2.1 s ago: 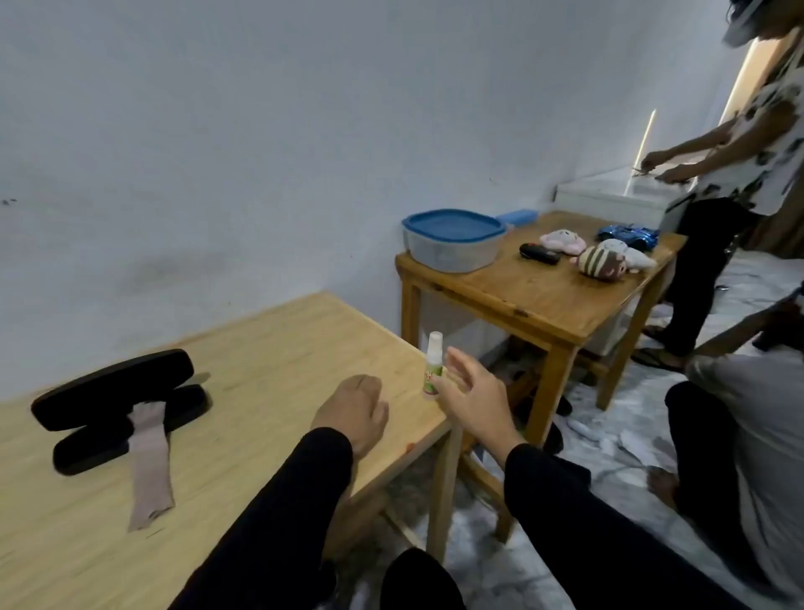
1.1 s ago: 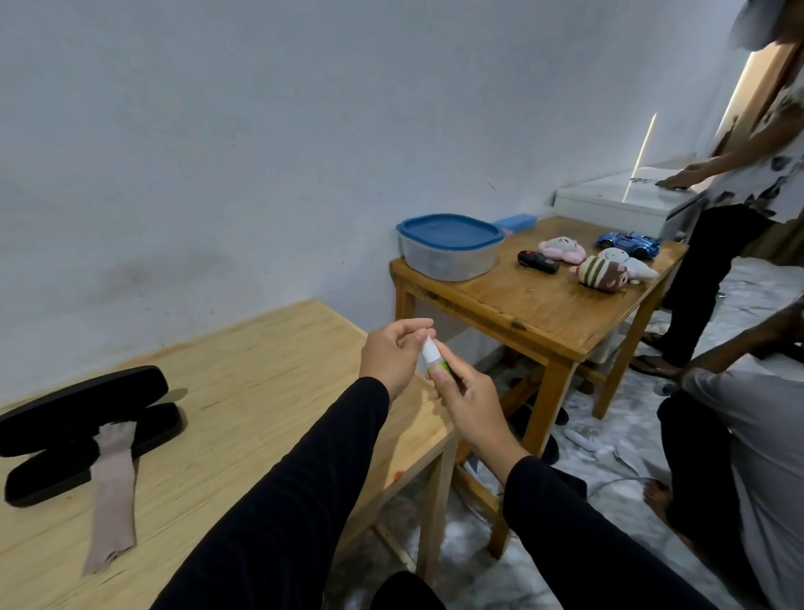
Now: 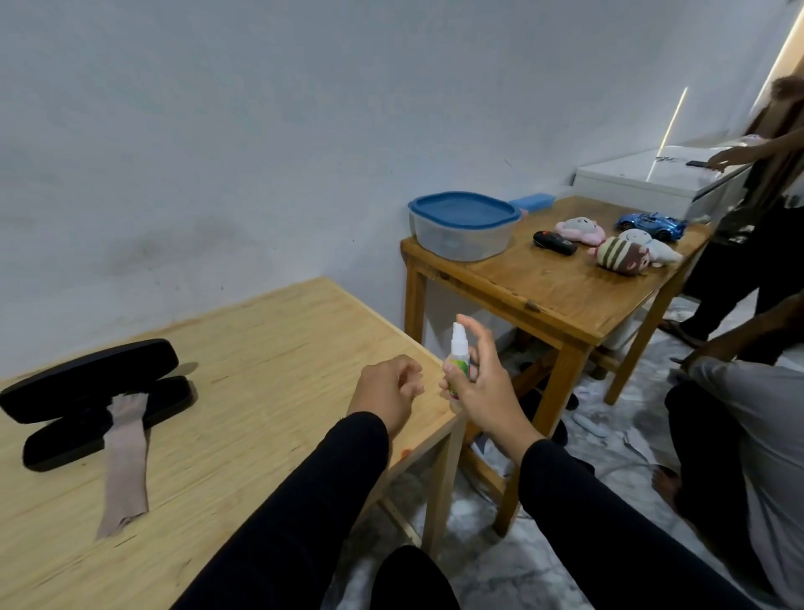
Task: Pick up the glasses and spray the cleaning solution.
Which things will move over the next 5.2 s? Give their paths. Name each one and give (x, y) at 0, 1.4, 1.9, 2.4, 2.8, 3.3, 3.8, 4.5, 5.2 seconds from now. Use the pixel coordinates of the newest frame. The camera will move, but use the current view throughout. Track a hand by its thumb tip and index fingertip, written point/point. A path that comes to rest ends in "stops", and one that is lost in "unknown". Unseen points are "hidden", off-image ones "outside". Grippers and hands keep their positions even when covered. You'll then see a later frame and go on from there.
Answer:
small white spray bottle with green label: (460, 356) (217, 340) outside outside outside outside outside outside outside
left hand: (423, 381)/(422, 366) (7, 377)/outside outside outside outside outside outside outside outside
right hand: (442, 359)/(453, 313) (204, 350)/(179, 288) outside outside outside outside outside outside outside

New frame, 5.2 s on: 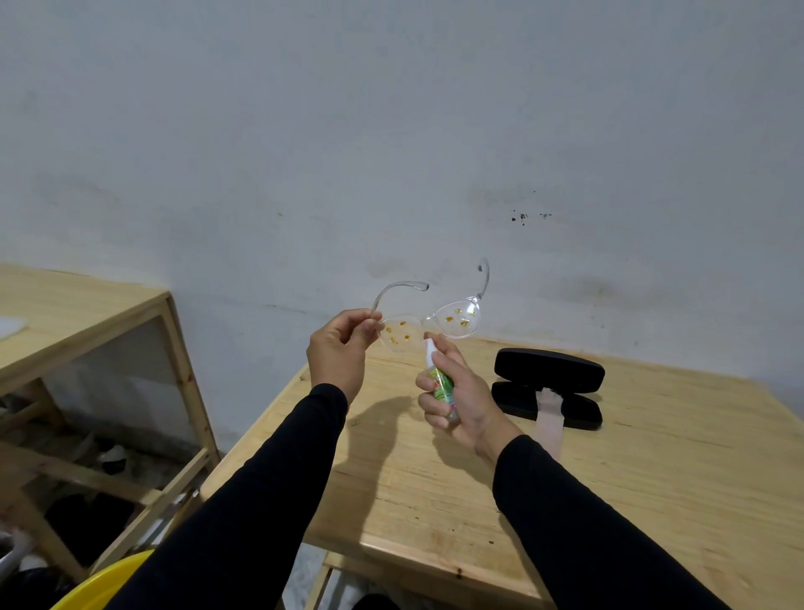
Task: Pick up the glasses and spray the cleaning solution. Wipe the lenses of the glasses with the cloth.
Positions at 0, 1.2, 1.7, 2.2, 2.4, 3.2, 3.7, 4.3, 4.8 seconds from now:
small white spray bottle with green label: (440, 377) (763, 388) outside outside outside outside stops
clear-framed glasses: (427, 323) (555, 345) (689, 384) (704, 395) (708, 397) (553, 346) (440, 345) (447, 347) (460, 362)
pinkish-beige cleaning cloth: (549, 424) (549, 424) (549, 424) (549, 424) (549, 424) (549, 424) (549, 424) (547, 453) (544, 463)
left hand: (370, 322)/(377, 315) (494, 330)/(506, 324) (622, 360)/(638, 358) (635, 367)/(651, 365) (640, 368)/(656, 367) (498, 329)/(506, 322) (394, 337)/(400, 329) (405, 340)/(412, 333) (419, 350)/(424, 343)
right hand: (429, 353)/(422, 336) (778, 361)/(792, 333) outside outside outside (683, 449)/(689, 422) (551, 395)/(537, 384) (535, 405)/(534, 398) (537, 443)/(531, 428)

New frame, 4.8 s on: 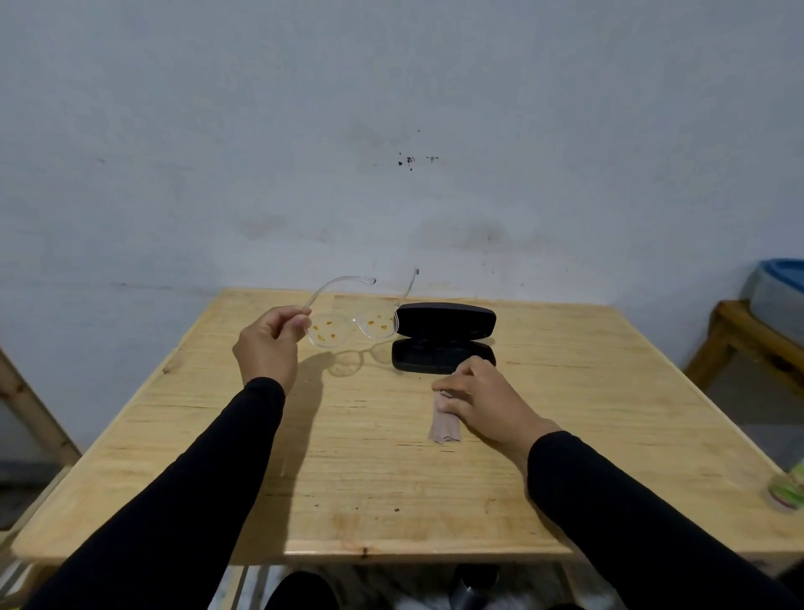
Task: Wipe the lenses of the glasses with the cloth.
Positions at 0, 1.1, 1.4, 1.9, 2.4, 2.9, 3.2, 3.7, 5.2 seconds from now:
clear-framed glasses: (353, 327) (408, 362) (402, 359) (426, 351) (419, 349) (403, 344) (425, 340) (424, 341) (434, 340)
pinkish-beige cleaning cloth: (445, 418) (436, 362) (430, 360) (449, 349) (436, 358) (442, 352) (451, 337) (436, 346) (445, 348)
left hand: (305, 319)/(310, 311) (357, 348)/(366, 343) (349, 346)/(358, 341) (371, 342)/(383, 338) (370, 329)/(378, 323) (350, 326)/(360, 320) (371, 331)/(382, 326) (374, 328)/(385, 322) (378, 330)/(391, 323)
right hand: (438, 397)/(433, 382) (444, 351)/(440, 341) (430, 356)/(435, 333) (463, 341)/(460, 324) (438, 360)/(426, 353) (450, 352)/(440, 343) (468, 329)/(467, 316) (440, 340)/(433, 331) (455, 340)/(445, 337)

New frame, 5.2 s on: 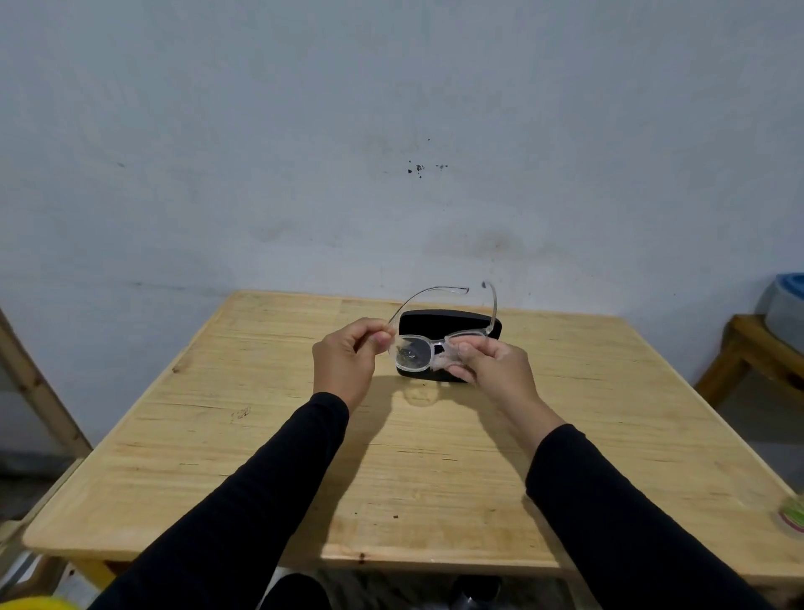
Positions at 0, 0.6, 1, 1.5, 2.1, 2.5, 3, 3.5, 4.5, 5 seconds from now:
clear-framed glasses: (438, 347) (432, 357) (409, 331) (442, 339) (446, 336) (447, 340) (428, 342) (443, 335) (385, 336) (261, 365)
pinkish-beige cleaning cloth: (448, 356) (457, 351) (457, 359) (417, 351) (423, 348) (411, 353) (401, 363) (421, 343) (380, 370) (377, 386)
left hand: (382, 336)/(395, 330) (382, 343)/(395, 343) (362, 332)/(371, 329) (401, 348)/(409, 348) (400, 344)/(411, 345) (391, 342)/(403, 340) (370, 339)/(382, 340) (391, 345)/(403, 346) (326, 340)/(335, 334) (157, 400)/(175, 388)
right hand: (460, 348)/(450, 345) (467, 347)/(461, 339) (468, 355)/(465, 349) (421, 344)/(420, 335) (439, 347)/(437, 332) (409, 349)/(406, 338) (407, 353)/(402, 358) (428, 347)/(425, 329) (390, 368)/(381, 360) (383, 388)/(380, 378)

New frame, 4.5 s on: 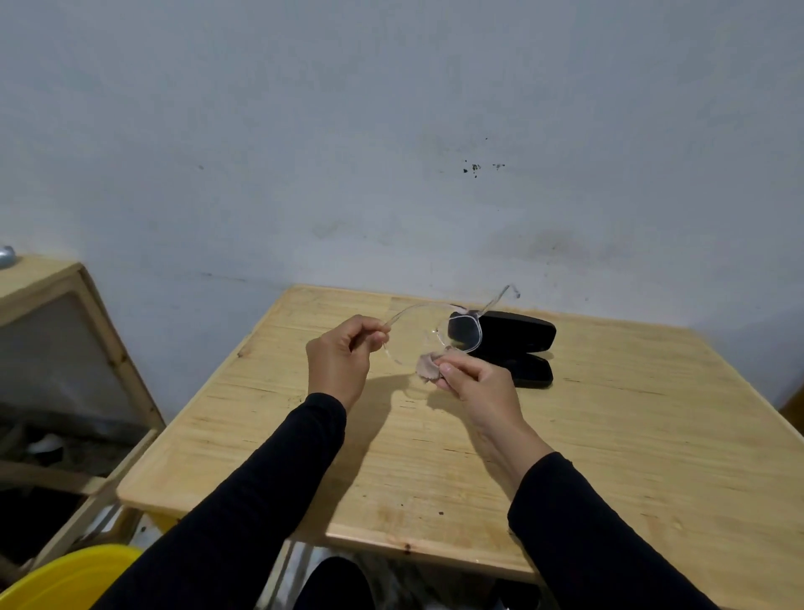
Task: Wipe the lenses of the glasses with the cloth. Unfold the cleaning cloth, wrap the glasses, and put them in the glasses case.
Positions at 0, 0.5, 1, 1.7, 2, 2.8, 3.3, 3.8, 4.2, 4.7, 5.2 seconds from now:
clear-framed glasses: (435, 335) (318, 354) (289, 376) (282, 378) stops
pinkish-beige cleaning cloth: (428, 367) (425, 383) (418, 385) (435, 380) (491, 385) (479, 377) (499, 360) (515, 347) (518, 361) (513, 396) (512, 443)
left hand: (377, 335)/(386, 330) (225, 380)/(241, 371) (212, 408)/(236, 396) (397, 389)/(402, 368) (465, 383)/(479, 376) (468, 336)/(472, 346) (485, 330)/(486, 327) (469, 297)/(469, 300) (455, 316)/(465, 318) (457, 387)/(468, 392) (467, 406)/(471, 406)
right hand: (438, 366)/(430, 357) (430, 386)/(428, 375) (424, 390)/(420, 378) (444, 384)/(438, 372) (481, 382)/(489, 358) (481, 350)/(479, 355) (509, 341)/(506, 338) (566, 332)/(568, 332) (583, 348)/(580, 347) (568, 418)/(560, 422) (571, 429)/(563, 439)

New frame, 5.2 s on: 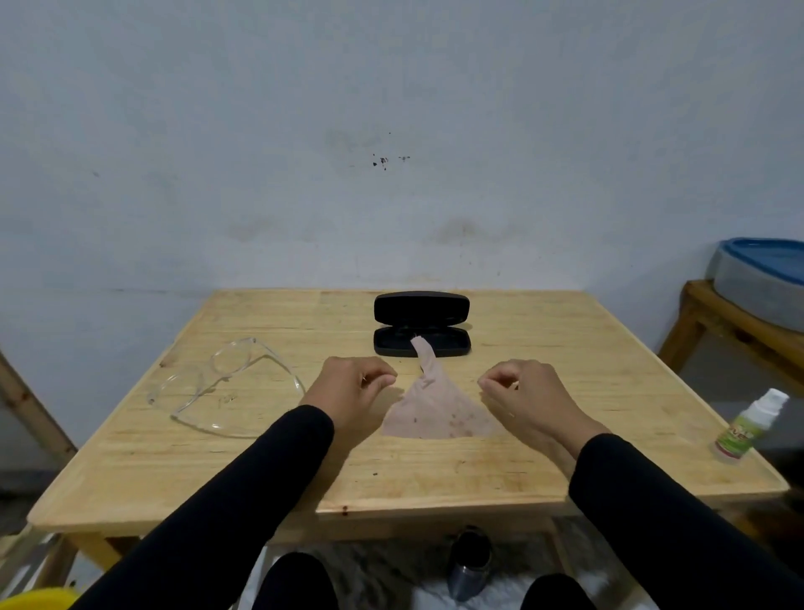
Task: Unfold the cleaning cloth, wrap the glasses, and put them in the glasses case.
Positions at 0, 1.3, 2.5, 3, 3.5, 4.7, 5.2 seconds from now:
pinkish-beige cleaning cloth: (436, 402) (441, 397) (439, 384) (438, 376) (441, 390) (439, 418) (440, 420)
left hand: (393, 376)/(398, 375) (438, 344)/(424, 342) (432, 331)/(416, 327) (407, 324)/(402, 320) (415, 398)/(419, 393) (409, 403)/(403, 385) (409, 423)/(399, 395)
right hand: (483, 381)/(477, 390) (435, 360)/(435, 338) (451, 328)/(459, 330) (461, 321)/(468, 324) (461, 386)/(457, 384) (473, 394)/(467, 373) (480, 414)/(473, 400)

